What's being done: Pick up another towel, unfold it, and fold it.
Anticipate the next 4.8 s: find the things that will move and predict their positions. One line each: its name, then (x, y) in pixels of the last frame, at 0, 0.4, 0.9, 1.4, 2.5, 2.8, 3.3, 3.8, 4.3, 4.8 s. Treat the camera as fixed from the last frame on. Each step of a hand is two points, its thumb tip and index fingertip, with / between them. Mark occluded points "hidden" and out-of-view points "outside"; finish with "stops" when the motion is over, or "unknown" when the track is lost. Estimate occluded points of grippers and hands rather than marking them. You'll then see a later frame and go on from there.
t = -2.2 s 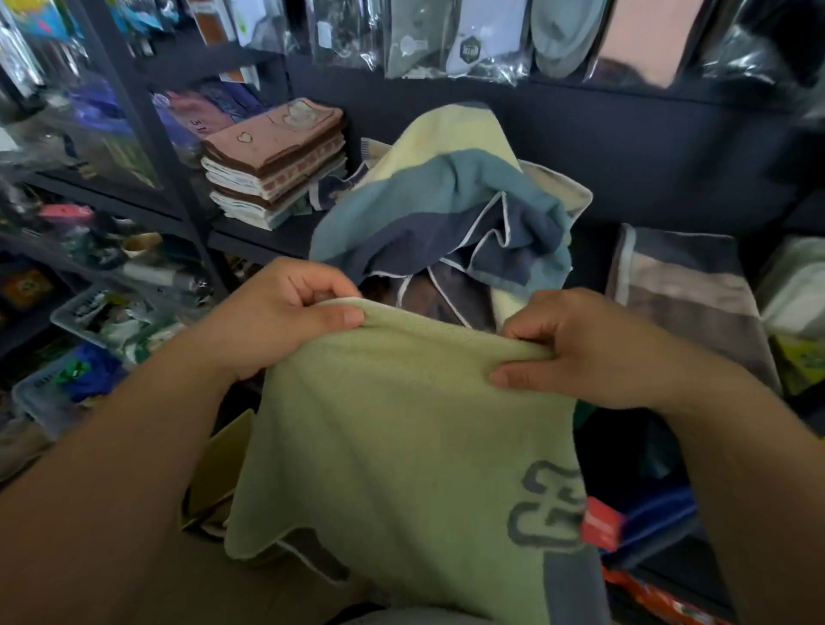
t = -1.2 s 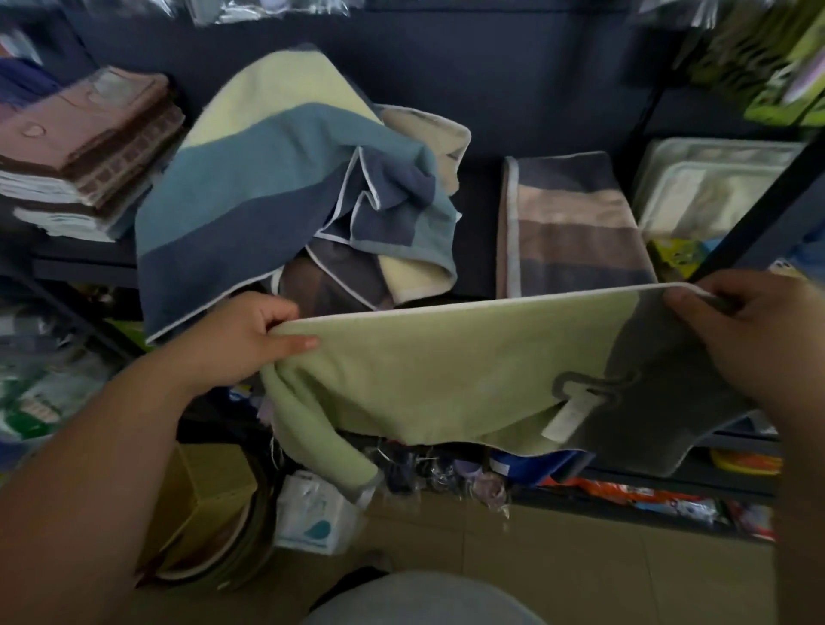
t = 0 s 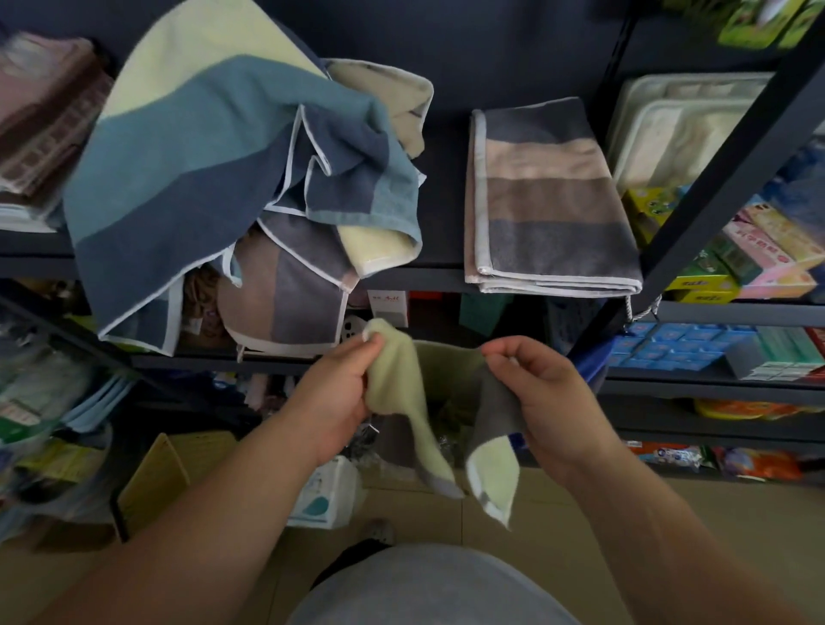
green and gray towel: (441, 406) (459, 422) (460, 445) (459, 443) (437, 425) (453, 452) (426, 400) (392, 388) (452, 410) (447, 418)
left hand: (379, 341)/(399, 338) (417, 383)/(450, 358) (443, 403)/(472, 346) (425, 348)/(448, 345) (426, 363)/(445, 343) (440, 363)/(450, 343) (351, 320)/(369, 301) (226, 287)/(244, 275) (279, 338)/(298, 331) (332, 372)/(335, 362)
right hand: (490, 358)/(479, 358) (465, 381)/(442, 350) (453, 357)/(440, 315) (449, 365)/(443, 336) (435, 375)/(448, 367) (432, 378)/(460, 374) (468, 410)/(476, 385) (544, 375)/(564, 372) (595, 363)/(604, 339) (540, 383)/(554, 400)

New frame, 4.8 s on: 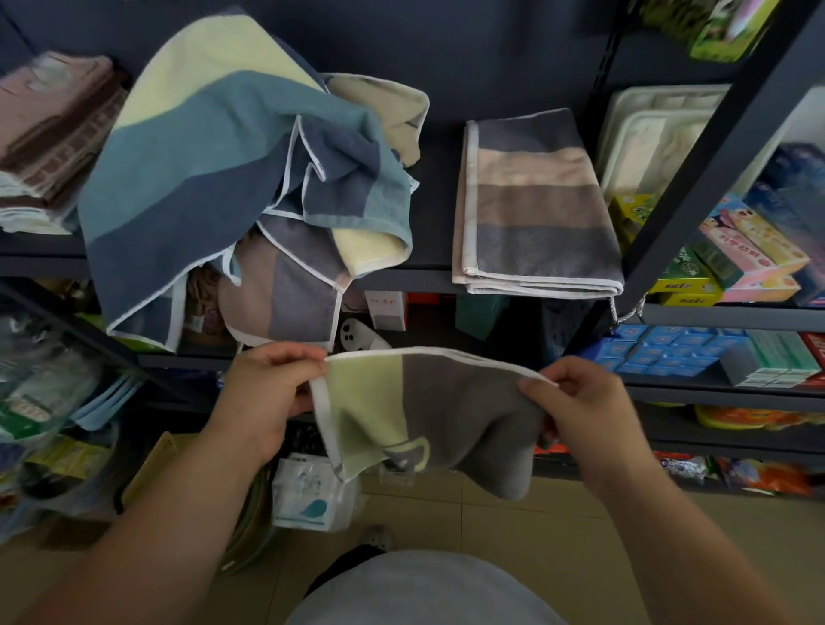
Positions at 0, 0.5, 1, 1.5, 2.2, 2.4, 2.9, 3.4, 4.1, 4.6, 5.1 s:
green and gray towel: (432, 412) (444, 430) (430, 431) (432, 426) (416, 379) (439, 385) (472, 378) (508, 319) (548, 183) (532, 188) (526, 168)
left hand: (324, 367)/(326, 357) (417, 377)/(416, 350) (434, 366)/(427, 337) (391, 355)/(409, 332) (346, 330)/(368, 307) (344, 353)/(375, 304) (449, 333)/(442, 337) (470, 198)/(458, 200) (505, 73)/(486, 85) (484, 144)/(472, 142) (505, 114)/(502, 112)
right hand: (523, 380)/(535, 396) (423, 378)/(426, 364) (439, 390)/(410, 361) (471, 393)/(494, 386) (479, 357)/(494, 361) (470, 332)/(481, 329) (492, 339)/(500, 264) (529, 392)/(527, 347) (620, 297)/(611, 270) (567, 279)/(571, 273) (558, 253)/(552, 266)

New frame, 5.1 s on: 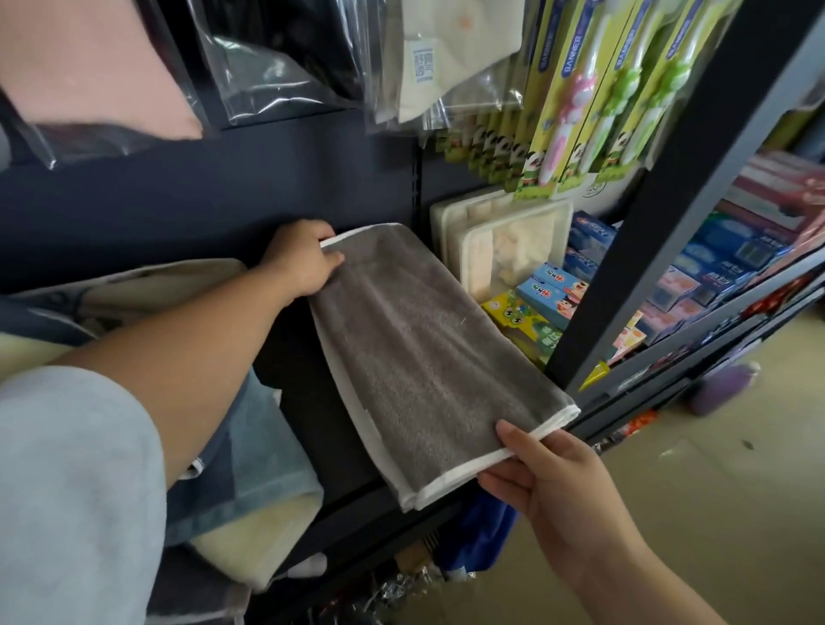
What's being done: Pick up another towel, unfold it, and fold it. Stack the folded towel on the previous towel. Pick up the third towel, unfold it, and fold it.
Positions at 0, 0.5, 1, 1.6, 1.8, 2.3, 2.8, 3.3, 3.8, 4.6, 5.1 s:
blue, teal and yellow striped towel: (239, 470) (239, 470) (239, 470) (239, 470) (239, 470) (239, 470) outside outside hidden outside outside
left hand: (341, 253)/(337, 251) (337, 253)/(329, 244) (352, 259)/(342, 236) (384, 281)/(366, 249) (393, 286)/(370, 245) (105, 488)/(4, 456) outside outside unknown
right hand: (495, 424)/(487, 429) (500, 429)/(496, 435) (503, 415)/(554, 463) (380, 444)/(418, 329) (386, 441)/(420, 327) (315, 457)/(307, 392) (198, 476)/(215, 438) (228, 339)/(200, 370) unknown

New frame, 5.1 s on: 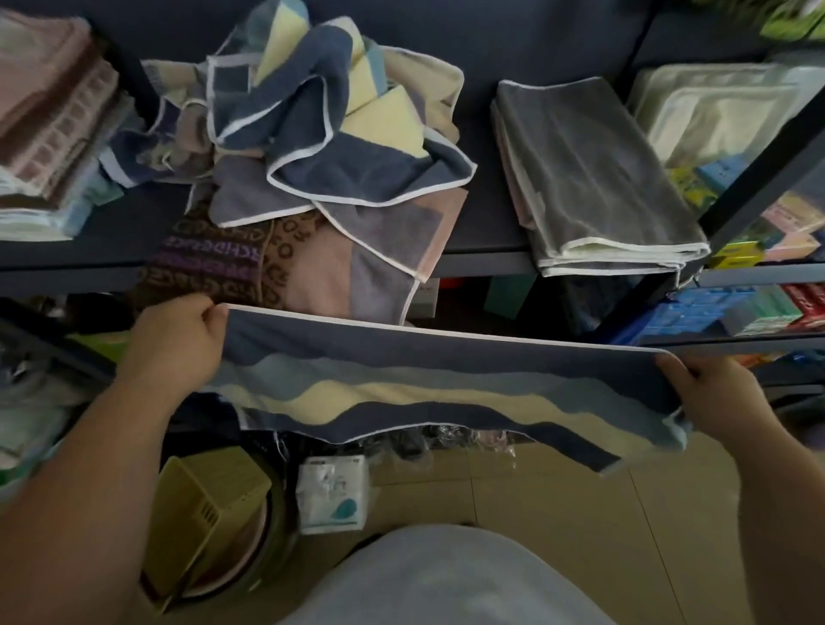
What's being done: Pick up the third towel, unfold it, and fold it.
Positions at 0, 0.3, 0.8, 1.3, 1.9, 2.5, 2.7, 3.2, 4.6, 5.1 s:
blue, teal and yellow striped towel: (445, 380) (447, 399) (457, 388) (459, 395) (469, 387) (478, 361) (430, 340) (384, 345) (491, 307) (502, 300)
left hand: (216, 306)/(205, 337) (320, 340)/(333, 341) (444, 342)/(464, 334) (432, 320)/(453, 331) (441, 323)/(458, 344) (424, 292)/(442, 303) (354, 254)/(392, 250) (376, 251)/(382, 274) (279, 224)/(301, 239) (280, 222)/(281, 228)
right hand: (661, 356)/(665, 386) (575, 368)/(582, 400) (465, 341)/(451, 348) (473, 362)/(453, 347) (471, 332)/(475, 340) (472, 346)/(488, 348) (492, 395)/(498, 385) (423, 388)/(408, 332) (679, 274)/(647, 266) (709, 241)/(694, 243)

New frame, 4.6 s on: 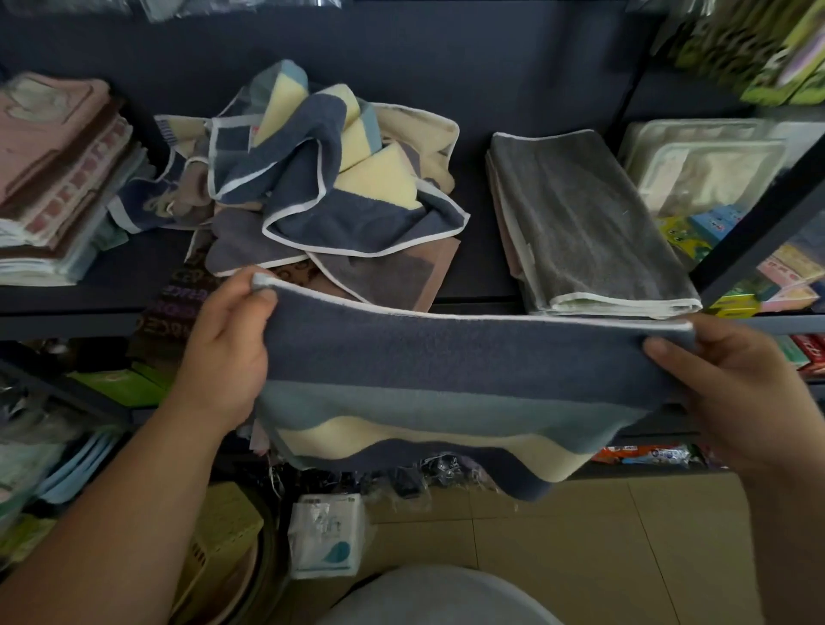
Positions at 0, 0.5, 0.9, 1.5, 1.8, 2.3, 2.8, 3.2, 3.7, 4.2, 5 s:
blue, teal and yellow striped towel: (458, 393) (478, 382) (477, 413) (468, 416) (463, 436) (466, 403) (440, 413) (444, 398) (474, 406) (488, 366) (703, 307)
left hand: (267, 283)/(287, 299) (269, 280)/(270, 285) (305, 302)/(324, 313) (445, 351)/(447, 370) (454, 359)/(461, 365) (459, 357)/(469, 371) (422, 367)/(423, 374) (368, 337)/(383, 341) (450, 377)/(433, 323) (480, 278)/(456, 295) (419, 196)/(391, 224)
right hand: (660, 345)/(632, 330) (693, 307)/(680, 307) (654, 309)/(639, 323) (485, 358)/(497, 374) (468, 372)/(473, 377) (477, 380)/(455, 360) (462, 400)/(468, 348) (502, 341)/(551, 358) (479, 325)/(521, 331) (483, 374)/(489, 349) (710, 349)/(673, 337)

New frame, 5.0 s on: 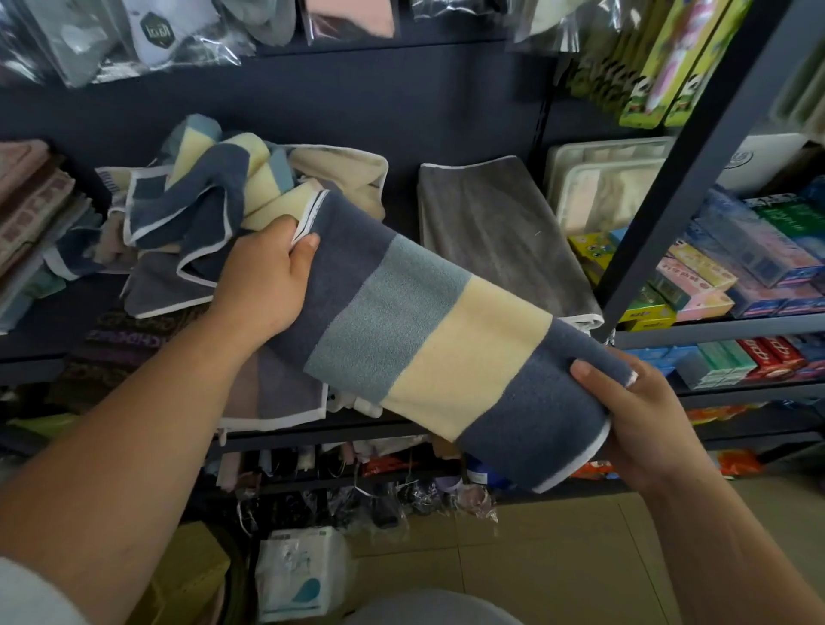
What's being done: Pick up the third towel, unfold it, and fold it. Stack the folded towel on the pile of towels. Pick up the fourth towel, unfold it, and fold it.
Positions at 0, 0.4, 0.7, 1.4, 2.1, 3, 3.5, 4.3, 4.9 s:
blue, teal and yellow striped towel: (438, 338) (498, 336) (516, 275) (500, 241) (493, 242) (482, 229) stops
blue, teal and yellow striped towel: (213, 193) (213, 193) (213, 193) (213, 193) (213, 193) (213, 193) (213, 193) (193, 206) (83, 172)
left hand: (311, 232)/(285, 261) (373, 217)/(369, 231) (432, 154)/(422, 168) (483, 158)/(470, 162) (527, 180)/(533, 160) (503, 190)/(508, 163) (307, 254)/(266, 197) (195, 282)/(141, 214) (54, 208)/(62, 215)
right hand: (577, 366)/(562, 354) (648, 346)/(617, 335) (611, 321)/(591, 305) (536, 271)/(558, 253) (524, 212)/(549, 244) (461, 234)/(482, 205) (413, 251)/(422, 210) (224, 229)/(268, 175) (149, 205)/(215, 154)

